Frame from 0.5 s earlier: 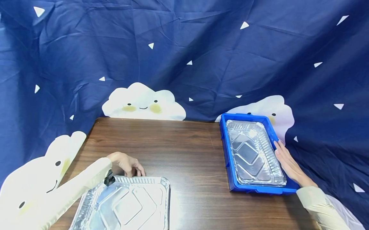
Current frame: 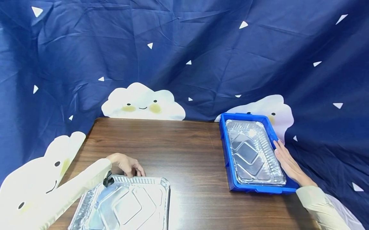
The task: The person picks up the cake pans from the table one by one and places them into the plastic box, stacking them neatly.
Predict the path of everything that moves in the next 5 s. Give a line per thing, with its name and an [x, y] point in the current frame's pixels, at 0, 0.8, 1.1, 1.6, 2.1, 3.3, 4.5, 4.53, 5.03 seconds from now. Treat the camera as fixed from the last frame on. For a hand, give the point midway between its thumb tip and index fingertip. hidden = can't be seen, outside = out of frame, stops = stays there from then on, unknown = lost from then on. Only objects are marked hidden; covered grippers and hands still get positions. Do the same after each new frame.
rectangular aluminum foil cake pan: [123, 207] [132, 203] [140, 196] [158, 185] [175, 171] [221, 146] [249, 147] [250, 147] [256, 148]
left hand: [142, 181] [143, 175] [146, 169] [155, 160] [165, 149] [197, 134] [231, 133] [232, 134] [239, 137]

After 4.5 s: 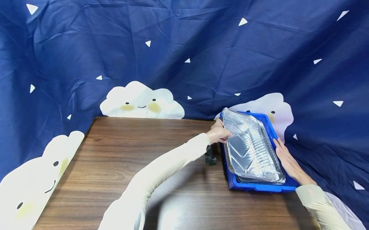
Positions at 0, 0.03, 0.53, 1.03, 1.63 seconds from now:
rectangular aluminum foil cake pan: [248, 146] [249, 146] [255, 147] [256, 147] [255, 151]
left hand: [231, 132] [231, 132] [238, 136] [241, 141] [239, 136]

